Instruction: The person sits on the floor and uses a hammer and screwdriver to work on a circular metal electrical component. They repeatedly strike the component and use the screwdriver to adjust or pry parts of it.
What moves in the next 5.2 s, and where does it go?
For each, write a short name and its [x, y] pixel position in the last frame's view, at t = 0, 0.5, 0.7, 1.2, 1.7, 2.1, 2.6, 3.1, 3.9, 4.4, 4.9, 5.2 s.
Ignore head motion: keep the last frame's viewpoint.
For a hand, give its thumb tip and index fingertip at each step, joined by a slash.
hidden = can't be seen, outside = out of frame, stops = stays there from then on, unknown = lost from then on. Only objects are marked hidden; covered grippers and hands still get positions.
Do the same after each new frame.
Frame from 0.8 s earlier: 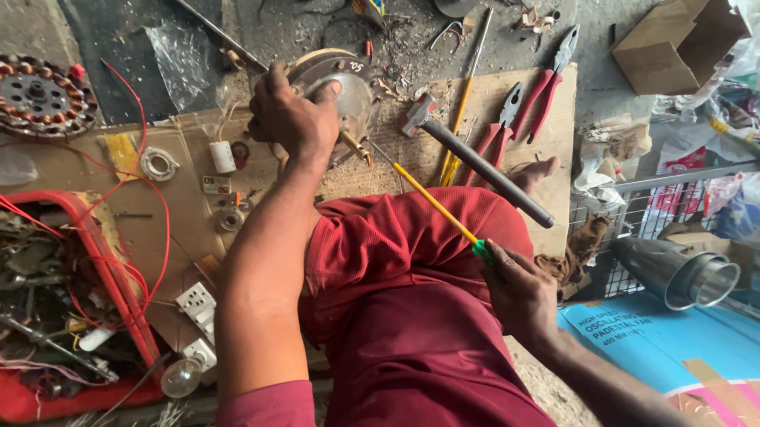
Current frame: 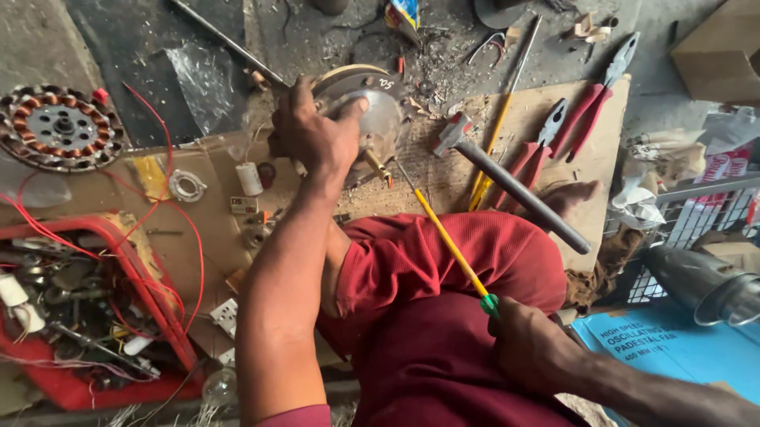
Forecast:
yellow screwdriver with green handle: [454, 249] [453, 255] [452, 252] [449, 247] [447, 245] [447, 257] [481, 242] [448, 229] [422, 243] [427, 247] stops
round metal fan motor housing: [354, 121] [352, 126] [353, 126] [352, 123] [347, 126] [347, 120] [357, 117] [345, 121] [329, 101] [343, 107] [336, 110] [335, 113]
left hand: [360, 106]/[309, 77] [358, 107]/[314, 82] [356, 105]/[311, 81] [355, 103]/[314, 81] [349, 105]/[313, 84] [350, 108]/[309, 83] [371, 92]/[323, 58] [361, 95]/[312, 57] [347, 76]/[313, 43] [351, 84]/[308, 47] [342, 91]/[305, 59] [342, 90]/[310, 62]
right hand: [515, 349]/[522, 348] [496, 339]/[499, 340] [493, 344]/[498, 339] [492, 350]/[497, 337] [503, 364]/[487, 329] [487, 364]/[474, 333] [510, 293]/[522, 276] [492, 297]/[492, 286] [451, 342]/[456, 340] [467, 348]/[472, 338] [476, 374]/[463, 340] [480, 374]/[462, 336]

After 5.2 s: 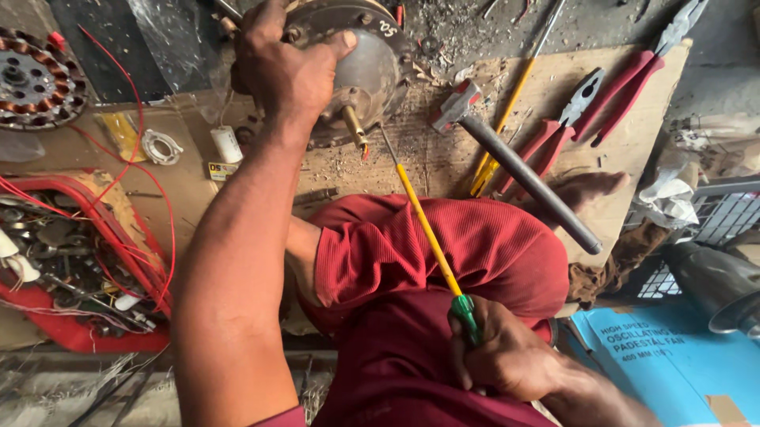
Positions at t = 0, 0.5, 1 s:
yellow screwdriver with green handle: [430, 235] [456, 241] [638, 83]
round metal fan motor housing: [336, 69] [336, 86] [340, 111]
left hand: [345, 40]/[305, 1] [330, 39]/[278, 7] [293, 111]/[266, 115]
right hand: [469, 370]/[456, 330] [486, 340]/[481, 316] [598, 191]/[609, 191]

